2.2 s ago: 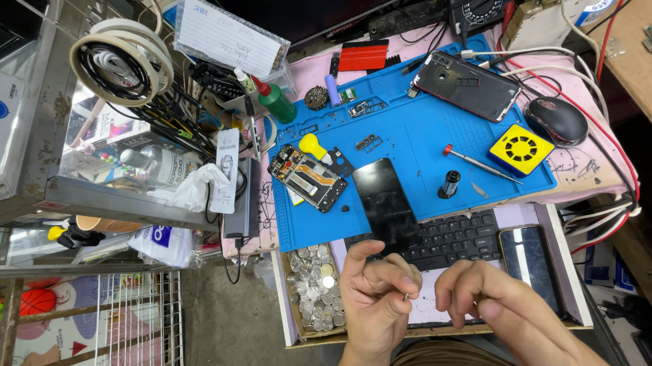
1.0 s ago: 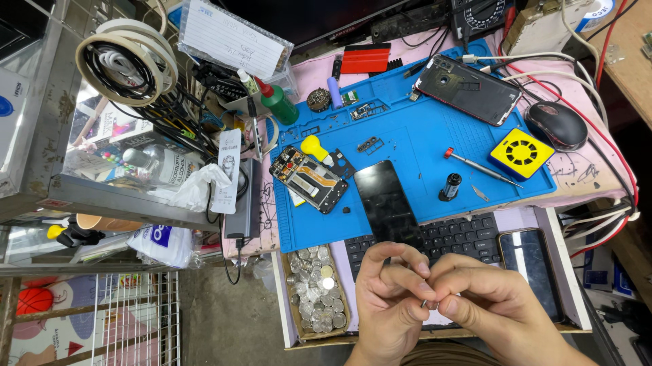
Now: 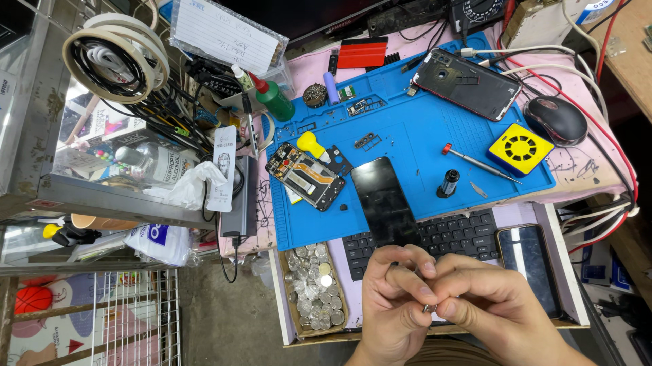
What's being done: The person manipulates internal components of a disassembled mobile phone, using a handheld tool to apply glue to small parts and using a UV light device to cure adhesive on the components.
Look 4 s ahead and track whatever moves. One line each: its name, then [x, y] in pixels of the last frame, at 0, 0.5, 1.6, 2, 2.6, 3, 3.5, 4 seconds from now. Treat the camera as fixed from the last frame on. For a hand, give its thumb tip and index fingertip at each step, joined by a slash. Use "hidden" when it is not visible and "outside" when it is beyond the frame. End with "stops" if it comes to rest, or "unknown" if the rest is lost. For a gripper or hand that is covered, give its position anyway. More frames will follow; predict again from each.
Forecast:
yellow and blue UV curing lamp: [520, 150] [520, 150] [520, 150] [520, 150] [520, 150] [520, 150] [520, 150] [533, 138]
tiny phone component: [428, 309] [429, 311] [419, 303] [425, 304] [408, 297] [356, 282] [332, 283] [357, 280]
thin yellow-handled blade tool: hidden hidden hidden hidden hidden [473, 300] [446, 312] [446, 312]
left hand: [422, 321]/[410, 254] [424, 321]/[415, 261] [415, 312]/[399, 252] [420, 315]/[407, 255] [407, 306]/[393, 251] [355, 292]/[332, 246] [332, 291]/[308, 248] [355, 289]/[335, 246]
right hand: [440, 308]/[428, 307] [442, 307]/[430, 310] [439, 308]/[430, 300] [440, 305]/[429, 297] [442, 306]/[433, 301] [411, 297]/[401, 288] [504, 211]/[507, 193] [529, 161]/[556, 110]

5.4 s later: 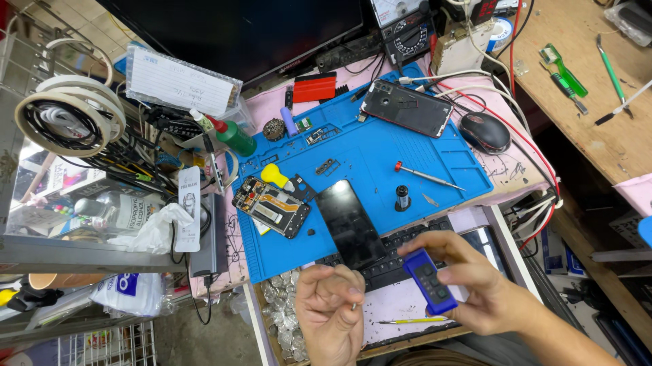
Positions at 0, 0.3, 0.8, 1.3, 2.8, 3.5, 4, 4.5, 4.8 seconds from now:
tiny phone component: [354, 306] [380, 309] [409, 297] [410, 295] [404, 284] [404, 286] stops
left hand: [353, 315]/[331, 269] [381, 317]/[359, 273] [410, 304]/[381, 272] [411, 297]/[381, 271] [404, 284]/[382, 265] [403, 288]/[381, 266] stops
right hand: [431, 314]/[443, 278] [423, 325]/[434, 287] [432, 346]/[443, 272] [421, 344]/[443, 274] [431, 332]/[431, 250] [431, 334]/[430, 253] [433, 341]/[430, 256] stops

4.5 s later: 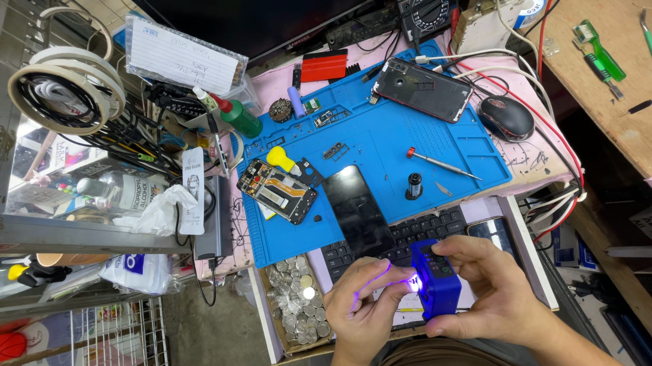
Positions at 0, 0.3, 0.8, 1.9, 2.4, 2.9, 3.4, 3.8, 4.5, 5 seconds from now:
left hand: [411, 281]/[387, 259] [412, 282]/[387, 260] [410, 281]/[387, 258] [408, 279]/[386, 262] [407, 279]/[383, 262] [406, 278]/[376, 256] [404, 278]/[374, 256] [404, 281]/[375, 258] [407, 282]/[385, 255] [407, 284]/[378, 258]

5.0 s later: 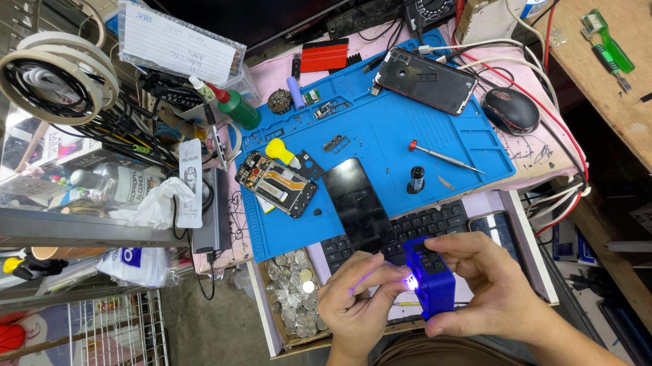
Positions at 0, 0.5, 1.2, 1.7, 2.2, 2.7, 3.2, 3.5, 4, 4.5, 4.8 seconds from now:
yellow and blue UV curing lamp: [430, 276] [432, 274] [432, 271] [431, 271] [430, 273] [433, 273] [436, 275] [436, 276] [436, 276] [438, 278] [443, 275]
left hand: [409, 280]/[381, 253] [409, 278]/[386, 256] [410, 278]/[383, 256] [413, 280]/[382, 256] [411, 280]/[383, 252] [411, 282]/[381, 247] [409, 280]/[384, 253] [408, 278]/[380, 248] [412, 282]/[383, 251] [413, 283]/[400, 267] [401, 286]/[385, 264]
right hand: [441, 334]/[436, 247] [440, 332]/[439, 243] [439, 328]/[439, 238] [439, 329]/[437, 240] [440, 331]/[437, 243] [442, 329]/[438, 241] [443, 330]/[443, 243] [444, 332]/[446, 246] [441, 332]/[448, 249] stops

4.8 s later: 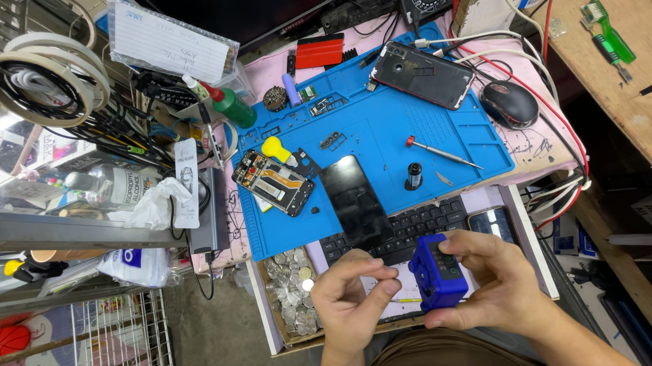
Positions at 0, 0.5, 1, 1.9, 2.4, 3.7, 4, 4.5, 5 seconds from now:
yellow and blue UV curing lamp: [438, 272] [476, 145] [468, 140] [475, 136] stops
tiny phone component: [396, 278] [386, 296] [405, 301] [419, 328] [431, 325] [434, 334] [435, 334] [434, 332] [434, 326]
left hand: [397, 284]/[380, 262] [373, 296]/[368, 284] [403, 308]/[391, 292] [419, 351]/[407, 328] [399, 303]/[399, 294] [440, 336]/[426, 322] [443, 337]/[426, 324] [443, 340]/[425, 324] [442, 326]/[427, 321]
right hand: [438, 324]/[447, 246] [461, 169]/[469, 118] [460, 167]/[473, 129] [430, 340]/[422, 326] [440, 333]/[436, 323] [439, 342]/[438, 328] [439, 341]/[441, 328] [440, 340]/[441, 325] [440, 335]/[437, 321]

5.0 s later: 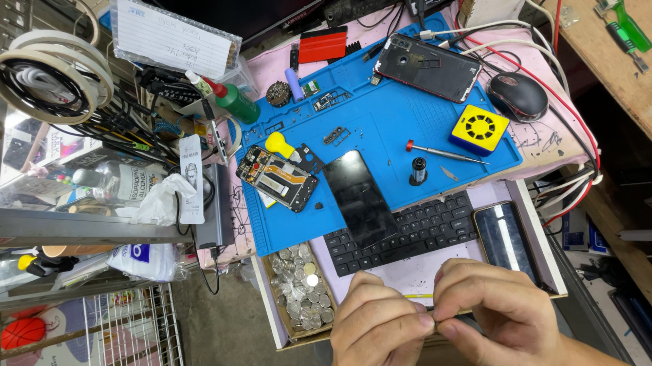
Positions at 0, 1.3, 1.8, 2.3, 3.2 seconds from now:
tiny phone component: [435, 323] [426, 300] [427, 305] [436, 300] [384, 277]
thin yellow-handled blade tool: [421, 296] [421, 296] [421, 296] [421, 296] [405, 285]
left hand: [443, 323]/[427, 318] [430, 301]/[417, 294] [429, 305]/[415, 297] [438, 295]/[425, 294] [386, 275]/[375, 272]
right hand: [441, 331]/[437, 318] [440, 300]/[431, 296] [438, 310]/[433, 305] [443, 300]/[439, 296] [421, 294]/[421, 289]

